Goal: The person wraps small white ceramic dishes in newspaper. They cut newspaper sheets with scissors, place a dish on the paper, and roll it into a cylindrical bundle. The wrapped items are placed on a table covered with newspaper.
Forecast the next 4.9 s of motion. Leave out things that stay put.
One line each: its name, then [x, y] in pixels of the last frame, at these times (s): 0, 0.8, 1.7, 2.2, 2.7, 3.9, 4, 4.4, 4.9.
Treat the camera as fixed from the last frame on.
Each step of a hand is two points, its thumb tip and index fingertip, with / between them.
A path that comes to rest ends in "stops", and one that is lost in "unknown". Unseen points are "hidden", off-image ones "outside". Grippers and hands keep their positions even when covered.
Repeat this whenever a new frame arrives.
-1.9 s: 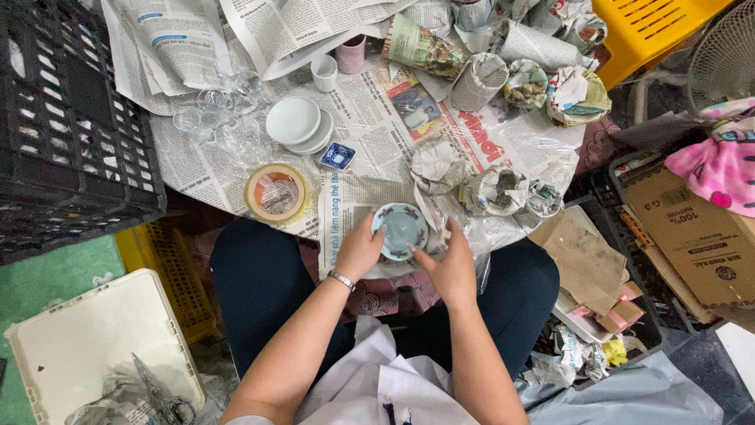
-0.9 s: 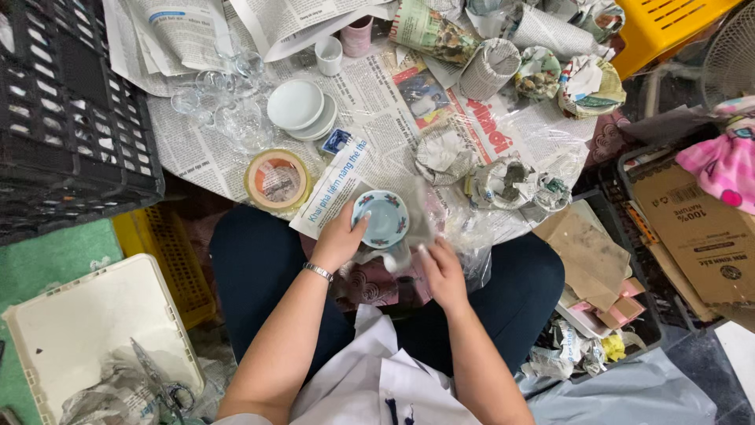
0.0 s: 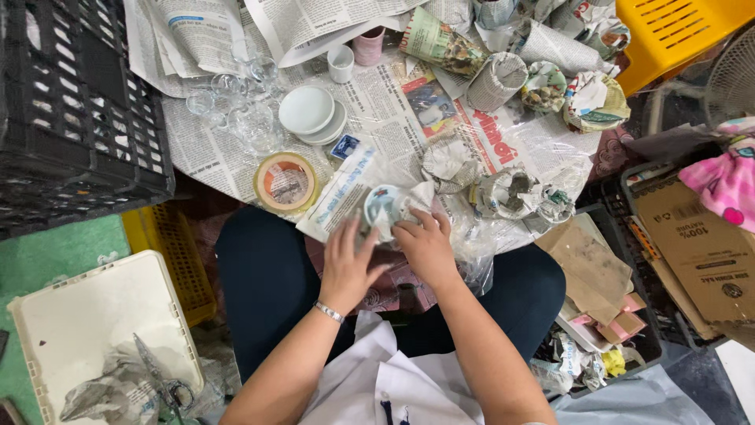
pale blue patterned ceramic dish: [385, 207] [384, 210] [387, 208] [383, 212] [380, 217] [378, 227] [377, 225] [381, 230] [386, 225]
newspaper wrapping with blue headline: [360, 196] [364, 196] [366, 196] [368, 207] [374, 212] [374, 205] [373, 205] [379, 210] [390, 216]
left hand: [386, 267]/[373, 230] [374, 245]/[367, 240] [359, 228]/[368, 235] [379, 248]/[394, 244] [374, 232]/[382, 232] [376, 241]/[386, 242] [373, 240]/[384, 239] [370, 242]/[380, 254] [379, 251]/[385, 238]
right hand: [402, 242]/[395, 230] [398, 245]/[391, 233] [397, 243]/[391, 232] [398, 254]/[392, 244] [388, 258]/[382, 244] [390, 251]/[387, 222] [386, 264]/[383, 231] [402, 264]/[387, 249] [400, 274]/[390, 253]

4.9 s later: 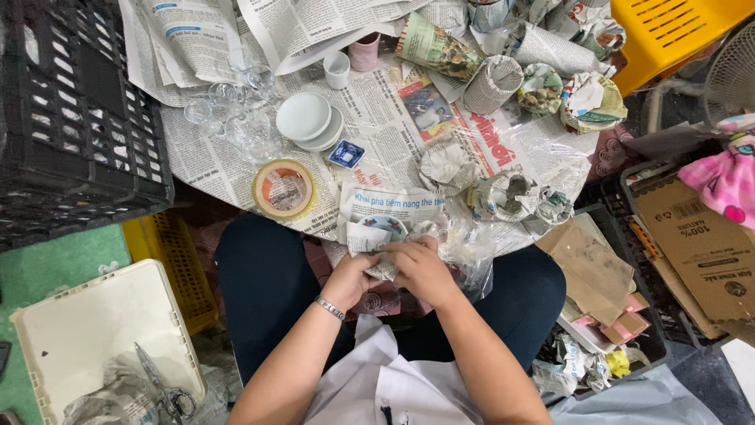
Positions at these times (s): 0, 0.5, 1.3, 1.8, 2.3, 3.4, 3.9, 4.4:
pale blue patterned ceramic dish: [381, 230] [377, 232] [377, 236] [375, 228] [369, 220] hidden hidden hidden
newspaper wrapping with blue headline: [385, 221] [383, 219] [383, 214] [380, 209] [380, 208] [366, 211] [366, 224] [366, 228]
left hand: [375, 256]/[380, 243] [369, 256]/[379, 247] [371, 244]/[366, 232] [379, 277]/[352, 218] [379, 259]/[379, 223] [367, 257]/[378, 238] [376, 251]/[363, 242] [352, 230]/[350, 207]
right hand: [396, 279]/[385, 258] [383, 267]/[389, 236] [385, 247]/[398, 214] [378, 241]/[392, 207] [389, 235]/[392, 208] [391, 236]/[385, 218] [385, 261]/[382, 242] [371, 276]/[375, 254]

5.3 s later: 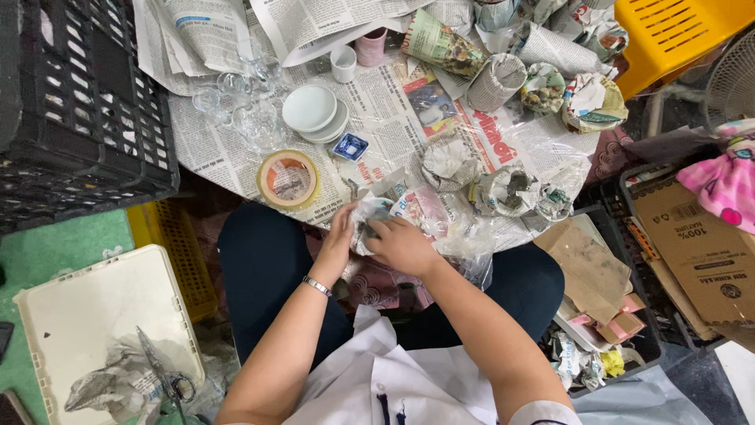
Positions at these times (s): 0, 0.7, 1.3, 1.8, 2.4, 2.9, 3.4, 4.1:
newspaper wrapping with blue headline: [373, 221] [383, 228] [387, 244] [390, 275] [380, 299] [374, 302] [382, 300] [388, 309]
left hand: [353, 219]/[357, 200] [369, 249]/[350, 214] [362, 253]/[365, 231] [357, 273]/[379, 259] [374, 263]/[400, 254] [369, 249]/[399, 245] [361, 254]/[388, 219] [365, 303]/[400, 265]
right hand: [378, 257]/[376, 245] [375, 247]/[385, 247] [361, 290]/[373, 274] [428, 301]/[443, 245] [402, 317]/[396, 304] [395, 345]/[393, 311] [418, 314]/[426, 307] [376, 354]/[399, 334]

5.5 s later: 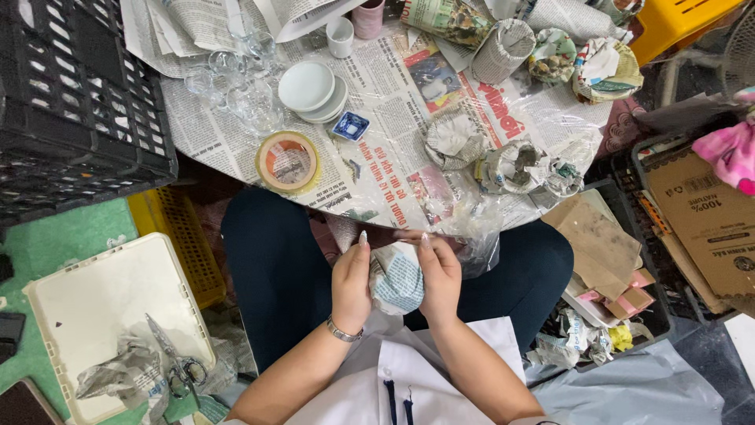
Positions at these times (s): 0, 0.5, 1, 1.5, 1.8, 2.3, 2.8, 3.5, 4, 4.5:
newspaper wrapping with blue headline: [396, 277] [397, 275] [404, 269] [388, 262] [385, 258] [397, 265] [391, 271] [395, 276] [399, 232] [418, 101]
left hand: [362, 246]/[376, 262] [369, 238]/[378, 259] [389, 261]/[388, 241] [347, 236]/[364, 241] [345, 241]/[366, 241] [364, 244]/[377, 246] [368, 244]/[383, 258] [382, 240]/[392, 263] [371, 199]/[392, 200] [354, 175]/[368, 170]
right hand: [426, 243]/[410, 244] [427, 240]/[413, 251] [417, 234]/[413, 249] [436, 235]/[421, 215] [384, 284]/[417, 237] [398, 265]/[408, 233] [401, 267]/[406, 243] [413, 242]/[397, 242] [426, 204]/[407, 203] [446, 74]/[440, 75]

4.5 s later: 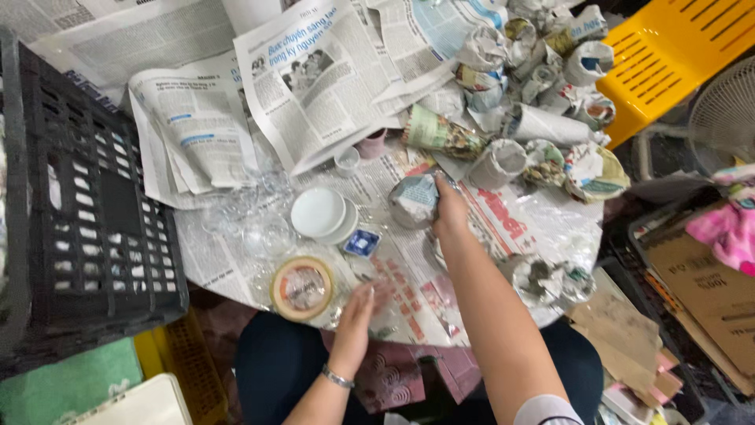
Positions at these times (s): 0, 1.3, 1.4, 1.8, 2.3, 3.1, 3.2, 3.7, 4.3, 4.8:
newspaper wrapping with blue headline: [415, 201] [386, 181] [386, 181] [384, 186] [383, 181] [387, 172] [387, 172] [387, 172] hidden hidden
round grey newspaper-wrapped dish: [444, 248] [444, 248] [444, 248] [444, 248] [444, 248] [461, 238] [460, 237] [454, 216] [395, 163] [386, 163]
left hand: [368, 295]/[379, 282] [388, 298]/[399, 282] stops
right hand: [439, 176]/[433, 176] [399, 155]/[404, 159] [399, 156]/[403, 159] [408, 150]/[416, 145] [366, 198]/[411, 165] [424, 249]/[468, 216] [428, 249]/[467, 221] [474, 215]/[465, 222] [425, 158]/[422, 156] [372, 179]/[388, 146]

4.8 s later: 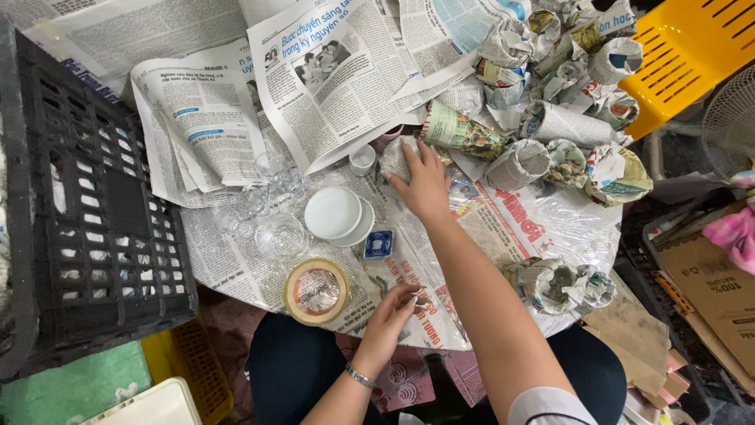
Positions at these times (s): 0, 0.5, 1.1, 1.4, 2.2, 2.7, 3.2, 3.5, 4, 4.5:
small white ceramic dish: [333, 213] [333, 213] [395, 200] [444, 240] [427, 214] [427, 214] [427, 214] [427, 214] [427, 214] hidden
green-handled scissors: hidden hidden hidden hidden outside [464, 9] outside outside [470, 16] [464, 374]
newspaper sheet with red masthead and light blue panel: [446, 29] [446, 29] [446, 29] [446, 29] [446, 29] [437, 38] [443, 3] outside outside [392, 268]
left hand: [409, 305]/[416, 291] [405, 294]/[411, 289] [406, 296]/[411, 292] [408, 299]/[412, 296] [390, 278]/[390, 276] [380, 268]/[380, 267] unknown
right hand: [388, 179]/[406, 143] [343, 244]/[338, 207] [398, 234]/[395, 217] [443, 267]/[438, 249] [421, 45]/outside [452, 27]/outside [388, 25]/[413, 5] [416, 21]/[428, 2] [415, 55]/[436, 39] [462, 339]/[471, 328]

